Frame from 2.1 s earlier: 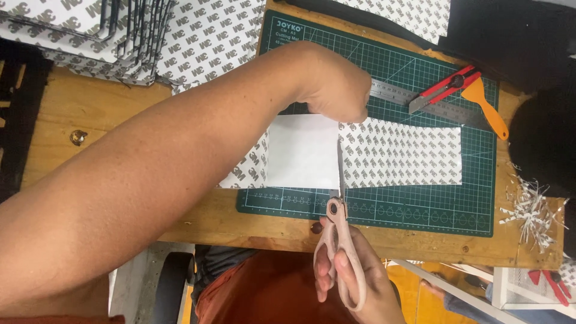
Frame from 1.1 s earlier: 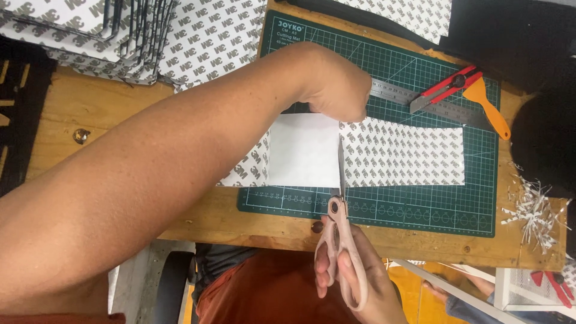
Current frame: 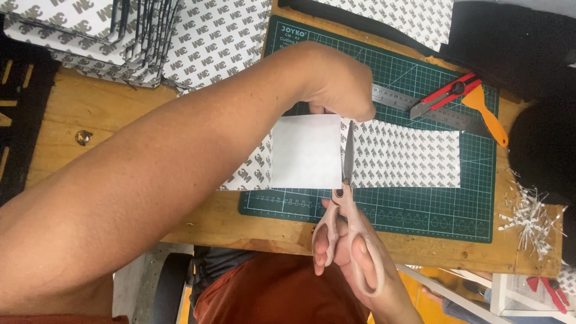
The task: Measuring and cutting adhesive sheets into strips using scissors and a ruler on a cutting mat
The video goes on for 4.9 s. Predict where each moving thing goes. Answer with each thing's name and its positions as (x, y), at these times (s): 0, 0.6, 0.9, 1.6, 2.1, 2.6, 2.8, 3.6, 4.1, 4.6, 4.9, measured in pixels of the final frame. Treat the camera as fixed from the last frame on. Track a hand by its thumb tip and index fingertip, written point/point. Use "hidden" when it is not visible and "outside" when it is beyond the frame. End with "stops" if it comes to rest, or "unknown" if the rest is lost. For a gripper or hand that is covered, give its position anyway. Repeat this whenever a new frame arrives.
pale pink scissors: (347, 205) (346, 193) (346, 191) (346, 191) (345, 191) (345, 191) (345, 191) (344, 191) (344, 190) stops
3M-backed adhesive strip: (404, 157) (405, 151) (406, 150) (406, 150) (405, 149) (404, 150) (404, 150) (404, 150) (403, 150) (404, 144) (406, 143)
left hand: (361, 114)/(340, 120) (362, 111)/(347, 117) (361, 111)/(347, 112) (363, 112)/(350, 113) (363, 113)/(350, 113) (362, 113)/(348, 115) (361, 112)/(347, 116) (363, 113)/(348, 119) (364, 112)/(345, 120) (362, 111)/(341, 109) (365, 109)/(344, 109)
right hand: (357, 237)/(335, 182) (354, 217)/(335, 168) (351, 214)/(342, 163) (349, 213)/(330, 170) (346, 218)/(320, 189) (343, 219)/(323, 188) (343, 219)/(322, 187) (342, 220)/(320, 192) (341, 219)/(318, 194) (341, 216)/(322, 192) (345, 214)/(326, 193)

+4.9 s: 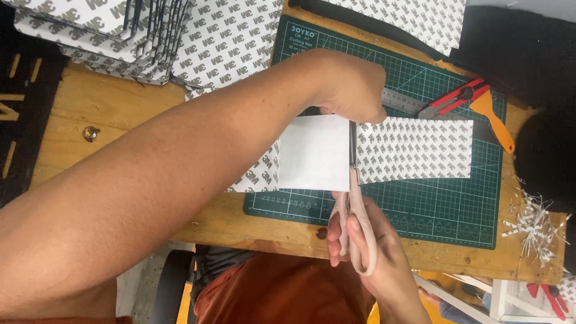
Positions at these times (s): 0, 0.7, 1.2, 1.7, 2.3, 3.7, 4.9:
pale pink scissors: (354, 192) (355, 205) (480, 243) (511, 209) (523, 216) stops
wide 3M tape roll: (256, 167) (256, 167) (256, 167) (256, 167) (256, 167) (256, 167) (252, 139)
3M-backed adhesive strip: (414, 148) (427, 136) (420, 137) (410, 147) (432, 147) (432, 121) (418, 89)
left hand: (373, 113)/(352, 112) (381, 106)/(377, 120) (365, 118)/(364, 104) (371, 102)/(367, 102) (390, 110)/(385, 99) (418, 266)/(416, 229) (275, 188)/(215, 152)
right hand: (350, 218)/(331, 196) (352, 233)/(331, 212) (470, 284)/(473, 246) (496, 232)/(510, 213) (488, 169)/(493, 167) (499, 141)/(503, 140) (340, 166)/(340, 173)

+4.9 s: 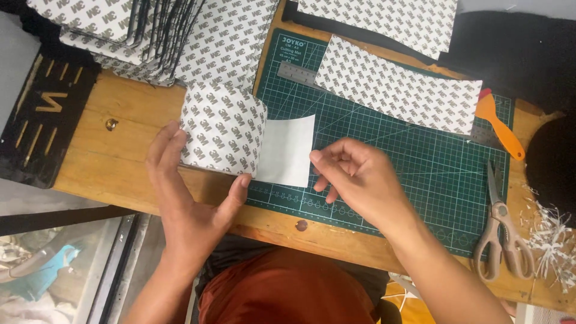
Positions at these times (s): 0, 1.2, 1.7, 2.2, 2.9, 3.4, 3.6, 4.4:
wide 3M tape roll: (222, 130) (201, 123) (198, 124) (200, 126) (207, 127) (203, 127) (202, 128) (211, 130)
left hand: (243, 175)/(183, 135) (226, 162)/(167, 131) (213, 161)/(166, 129) (216, 164)/(170, 127) (214, 160)/(164, 123) (179, 155)/(152, 123) (173, 155)/(152, 123) (182, 157)/(159, 125)
right hand: (314, 162)/(315, 170) (340, 175)/(339, 185) (384, 193)/(379, 199) (421, 194)/(417, 205) (456, 203)/(452, 207) (466, 207)/(461, 213) (467, 208)/(462, 214) (468, 211)/(463, 217)

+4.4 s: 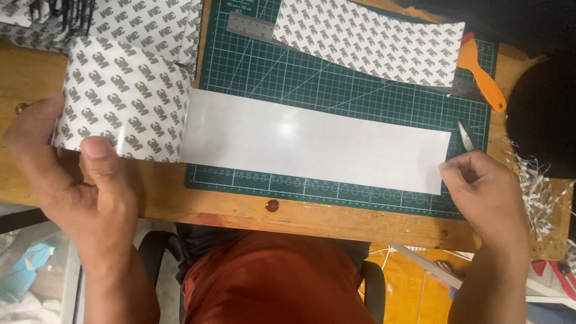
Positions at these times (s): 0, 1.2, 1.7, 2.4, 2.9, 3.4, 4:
wide 3M tape roll: (124, 102) (134, 107) (137, 105) (139, 105) (145, 105) (153, 105) (157, 106)
left hand: (94, 142)/(57, 101) (128, 145)/(83, 106) (132, 147)/(84, 107) (129, 147)/(82, 107) (132, 146)/(89, 105) (150, 154)/(94, 103) (180, 152)/(97, 105)
right hand: (448, 169)/(443, 175) (451, 171)/(450, 177) (454, 167)/(453, 176) (478, 170)/(471, 171) (474, 163)/(470, 165) (485, 156)/(473, 161) (507, 94)/(507, 97)

